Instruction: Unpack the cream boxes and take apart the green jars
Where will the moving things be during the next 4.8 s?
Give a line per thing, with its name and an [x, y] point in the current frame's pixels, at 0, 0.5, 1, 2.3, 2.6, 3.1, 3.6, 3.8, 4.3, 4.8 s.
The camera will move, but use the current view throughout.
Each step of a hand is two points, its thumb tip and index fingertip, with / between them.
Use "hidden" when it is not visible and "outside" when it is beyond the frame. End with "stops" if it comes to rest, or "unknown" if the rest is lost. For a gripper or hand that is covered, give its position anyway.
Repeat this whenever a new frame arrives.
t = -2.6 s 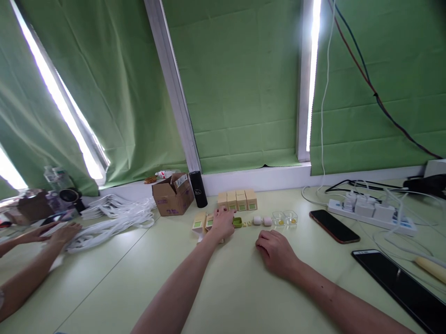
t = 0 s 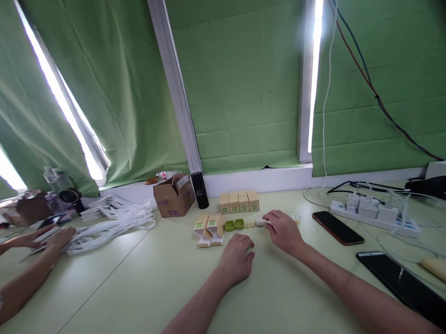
cream carton with green label: [254, 201] [253, 201] [253, 202] [257, 243] [259, 244] [260, 242] [260, 242] [260, 243] [258, 236] [257, 234]
left hand: [252, 255]/[255, 249] [252, 255]/[255, 250] [251, 252]/[254, 249] [245, 251]/[250, 232] [244, 249]/[249, 236] [247, 251]/[249, 230] [254, 254]/[251, 229] [257, 252]/[253, 233] [256, 245]/[251, 229] [253, 243]/[256, 238]
right hand: [268, 222]/[262, 220] [260, 205]/[255, 193] [254, 206]/[255, 200] [268, 254]/[264, 239] [269, 250]/[266, 237] [274, 243]/[274, 247] [277, 244]/[268, 238] [277, 243]/[268, 237] [270, 235]/[266, 234] [270, 241]/[265, 226]

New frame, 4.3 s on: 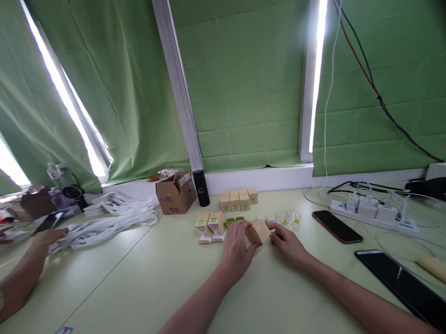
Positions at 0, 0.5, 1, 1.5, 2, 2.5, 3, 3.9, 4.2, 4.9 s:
cream carton with green label: [259, 233] [257, 231] [258, 233] [259, 233] [262, 232] [264, 233] [261, 230] [258, 229] [258, 228] [237, 219]
green jar lid: hidden hidden hidden hidden hidden [259, 236] [258, 234] [266, 232] [269, 228] [263, 256]
clear jar base: hidden hidden hidden hidden hidden hidden hidden hidden [267, 234] [264, 267]
left hand: [257, 241]/[252, 226] [254, 240]/[257, 235] [255, 241]/[260, 235] [258, 242]/[258, 230] [257, 244]/[259, 232] [256, 247]/[260, 223] [256, 244]/[256, 220] [253, 241]/[263, 223] [253, 239]/[261, 220] [235, 220]/[228, 211]
right hand: [270, 233]/[267, 231] [270, 238]/[266, 223] [269, 243]/[265, 225] [271, 238]/[266, 223] [276, 227]/[273, 216] [284, 228]/[272, 220] [276, 235]/[267, 229] [269, 229]/[271, 234] [276, 223]/[277, 228] [263, 248]/[265, 251]

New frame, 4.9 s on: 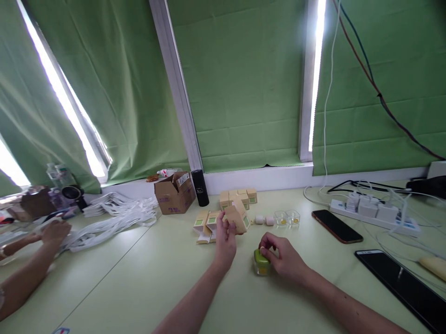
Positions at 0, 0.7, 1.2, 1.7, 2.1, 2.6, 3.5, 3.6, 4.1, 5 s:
cream carton with green label: [236, 219] [254, 229] [262, 223] [261, 223] [261, 224] [260, 226] [261, 224] [261, 224] [262, 224] [266, 222]
left hand: [233, 220]/[227, 210] [242, 225]/[248, 219] [251, 235]/[251, 218] [254, 236]/[253, 220] [254, 236]/[252, 221] [254, 237]/[252, 223] [256, 239]/[252, 224] [255, 238]/[252, 224] [252, 235]/[253, 224] [244, 228]/[245, 216]
right hand: [261, 248]/[263, 252] [262, 236]/[257, 229] [269, 227]/[263, 223] [266, 229]/[264, 224] [265, 231]/[264, 226] [263, 233]/[262, 225] [266, 228]/[263, 224] [267, 228]/[264, 224] [267, 229]/[261, 224] [272, 222]/[274, 235]

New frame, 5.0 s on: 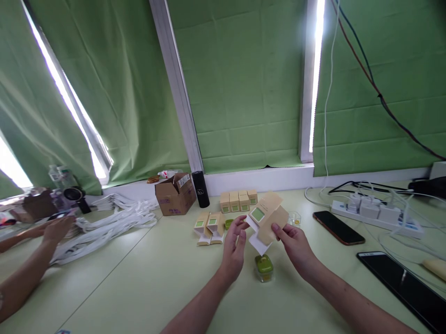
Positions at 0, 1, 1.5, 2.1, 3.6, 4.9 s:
cream carton with green label: [266, 224] [259, 245] [240, 213] [213, 250] stops
green jar lid: [263, 263] [263, 263] [263, 263] [263, 263] [263, 257] [264, 235]
clear jar base: [265, 275] [265, 275] [265, 275] [265, 275] [265, 268] [271, 236]
left hand: [244, 229]/[245, 217] [250, 238]/[248, 230] [237, 222]/[236, 222] [213, 247]/[206, 246] [262, 276]/[261, 253] [252, 237]/[253, 230]
right hand: [272, 224]/[274, 236] [276, 238]/[265, 229] [277, 230]/[274, 219] [276, 230]/[272, 222] [274, 248]/[264, 236] [270, 241]/[269, 222]

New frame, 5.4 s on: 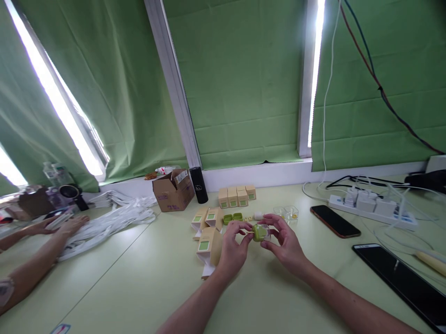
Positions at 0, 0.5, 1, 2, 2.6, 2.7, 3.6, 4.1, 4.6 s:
green jar lid: [257, 233] [257, 235] [255, 233] [242, 224] stops
clear jar base: [263, 233] [264, 234] [263, 231] [276, 214] [301, 217] [301, 217] [298, 217] [296, 220] [294, 223]
left hand: [250, 233]/[251, 233] [248, 234]/[250, 238] [246, 233]/[248, 234] [237, 220]/[235, 225] stops
right hand: [261, 241]/[264, 218] [259, 243]/[258, 222] [258, 242]/[258, 222] [280, 221]/[276, 207] [307, 223]/[296, 213] [308, 224]/[296, 213] [302, 221]/[293, 209] [293, 227]/[279, 219] [294, 218]/[295, 222]

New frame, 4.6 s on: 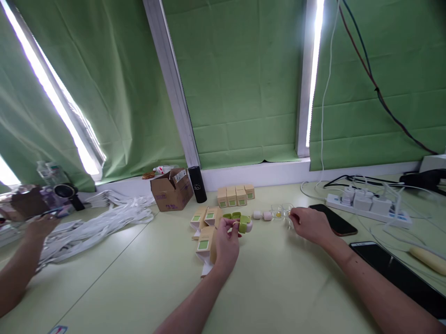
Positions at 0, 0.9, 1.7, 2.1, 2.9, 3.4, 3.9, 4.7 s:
green jar lid: [243, 224] [244, 225] [256, 225] [254, 225] [250, 226] [248, 224] [249, 227] [249, 229]
white inner jar cup: [249, 225] [251, 226] [262, 225] [258, 221] [255, 224] [254, 224] [256, 230] [257, 232]
left hand: [239, 220]/[236, 225] [242, 220]/[238, 226] [250, 229]/[247, 222] [253, 233]/[252, 220] [251, 234]/[247, 217] [246, 232]/[244, 217] [250, 234]/[250, 221] [250, 236]/[253, 224]
right hand: [293, 217]/[293, 221] [274, 227]/[268, 217] [259, 233]/[257, 220] [258, 231]/[255, 221] [258, 230]/[251, 220] [258, 227]/[250, 223] [260, 235]/[250, 225] [261, 236]/[249, 227]

